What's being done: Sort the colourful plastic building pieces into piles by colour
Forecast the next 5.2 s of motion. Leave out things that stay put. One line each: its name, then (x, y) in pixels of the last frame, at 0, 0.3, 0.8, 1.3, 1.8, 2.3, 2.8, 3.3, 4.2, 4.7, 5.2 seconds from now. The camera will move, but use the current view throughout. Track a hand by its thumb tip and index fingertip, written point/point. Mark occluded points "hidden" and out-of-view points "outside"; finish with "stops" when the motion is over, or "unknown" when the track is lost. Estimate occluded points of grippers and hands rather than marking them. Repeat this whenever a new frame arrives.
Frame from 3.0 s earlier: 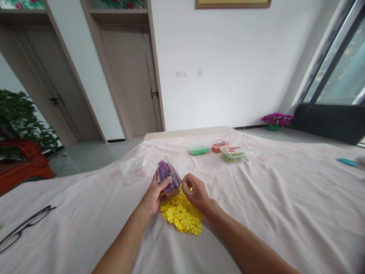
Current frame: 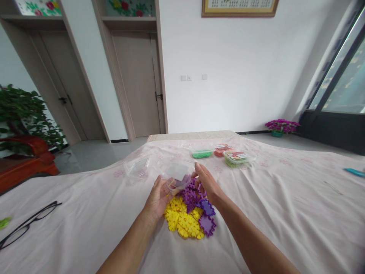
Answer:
clear plastic box for purple pieces: (166, 172) (153, 163) (122, 165) (131, 164) (135, 165) stops
labelled clear box for lime pieces: (237, 159) (237, 159) (237, 159) (237, 159) (237, 159) (237, 159) (237, 159) (235, 158) (210, 166) (206, 166) (186, 176)
purple building pieces: (197, 201) (197, 201) (197, 201) (197, 201) (197, 201) (197, 201) (197, 201) (197, 201) (200, 194) (192, 197) (222, 212)
yellow building pieces: (183, 219) (183, 219) (183, 219) (183, 219) (183, 219) (183, 219) (183, 219) (183, 219) (186, 225) (192, 237) (192, 237)
lime green building pieces: hidden hidden hidden hidden hidden hidden hidden hidden (206, 170) (203, 171) (184, 179)

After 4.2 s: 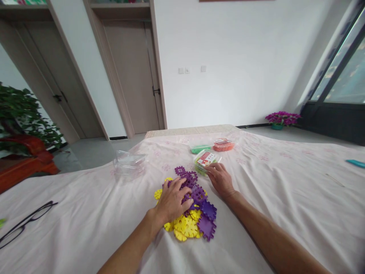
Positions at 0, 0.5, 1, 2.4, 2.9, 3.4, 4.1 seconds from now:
labelled clear box for lime pieces: (208, 161) (204, 161) (181, 174) (184, 192) (180, 191) (182, 187) (180, 177)
purple building pieces: (193, 194) (183, 196) (208, 219) stops
yellow building pieces: (182, 223) (187, 235) stops
lime green building pieces: (204, 166) (200, 167) (180, 176) (179, 191) (173, 195) (172, 191) (190, 200)
left hand: (191, 201)/(192, 194) (180, 220)/(182, 201) (166, 177)/(169, 170) (181, 197)/(172, 165) (176, 180)/(169, 164) (170, 173)/(167, 167) (164, 167)/(153, 153)
right hand: (208, 172)/(203, 168) (208, 168)/(204, 165) (195, 174)/(192, 170) (193, 167)/(192, 163) (194, 167)/(196, 170) (202, 165)/(203, 174) (212, 160)/(211, 170)

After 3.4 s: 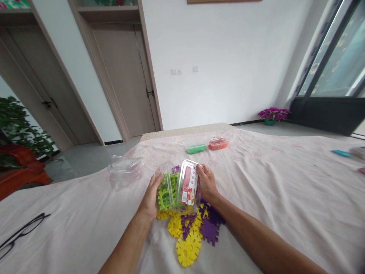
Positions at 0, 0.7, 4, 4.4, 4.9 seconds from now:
labelled clear box for lime pieces: (177, 187) (175, 178) (68, 213) stops
lime green building pieces: (168, 193) (186, 199) (186, 199) (186, 199) (184, 206)
left hand: (165, 174)/(162, 168) (158, 169)/(147, 156) (31, 199)/(29, 198) (151, 205)/(153, 192) (167, 191)/(168, 180)
right hand: (197, 165)/(199, 173) (206, 159)/(206, 168) (201, 173)/(199, 167) (197, 174)/(196, 169) (192, 170)/(188, 171)

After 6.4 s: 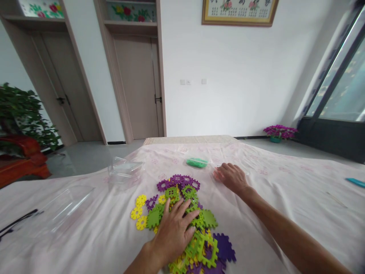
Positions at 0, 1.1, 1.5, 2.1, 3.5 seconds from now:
labelled clear box for orange pieces: (220, 174) (184, 199) (184, 203) (183, 203) (173, 187)
lime green building pieces: (188, 227) (181, 242) stops
orange building pieces: hidden (184, 207) (185, 208) (186, 208) (170, 188)
left hand: (193, 229)/(202, 212) (174, 199)/(167, 181) unknown
right hand: (218, 171)/(220, 172) (193, 190)/(190, 184) (191, 186)/(187, 182) (163, 177)/(164, 181) (221, 152)/(213, 158)

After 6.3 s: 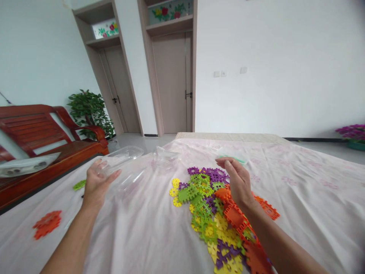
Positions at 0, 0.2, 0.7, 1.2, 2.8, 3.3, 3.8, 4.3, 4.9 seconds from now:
labelled clear box for orange pieces: (119, 160) (120, 175) (119, 176) (125, 175) stops
plastic tub of green pieces: (235, 160) (235, 160) (235, 160) (235, 160) (235, 160) (232, 160) (227, 168) (211, 178) (213, 185)
orange building pieces: (242, 222) (242, 222) (242, 222) (242, 222) (229, 220) (233, 233) stops
left hand: (121, 170)/(104, 160) (123, 182)/(104, 172) (124, 186)/(100, 175) unknown
right hand: (226, 162)/(218, 162) (221, 164)/(215, 165) (221, 163)/(215, 166) (237, 159)/(232, 161) (221, 174)/(219, 180) (243, 166)/(239, 162) (240, 166)/(237, 166) (234, 172)/(229, 172) (220, 179)/(213, 172)

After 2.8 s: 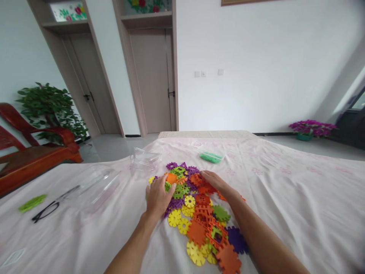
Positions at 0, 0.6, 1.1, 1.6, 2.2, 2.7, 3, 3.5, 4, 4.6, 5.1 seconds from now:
plastic tub of green pieces: (211, 157) (210, 157) (204, 165) (187, 177) (187, 186) (193, 195) (196, 197) (193, 189) (196, 189) (191, 186) (182, 186)
orange building pieces: (205, 217) (209, 229) stops
left hand: (173, 185)/(169, 176) (181, 192)/(186, 186) (191, 201)/(192, 198) unknown
right hand: (200, 171)/(198, 177) (220, 161)/(217, 158) (216, 162)/(214, 162) (210, 169)/(206, 169) (197, 177)/(190, 171) (185, 181)/(180, 177) (185, 183)/(182, 182) (194, 172)/(189, 171) (204, 168)/(201, 170) (199, 171)/(196, 167) (184, 184)/(183, 187)

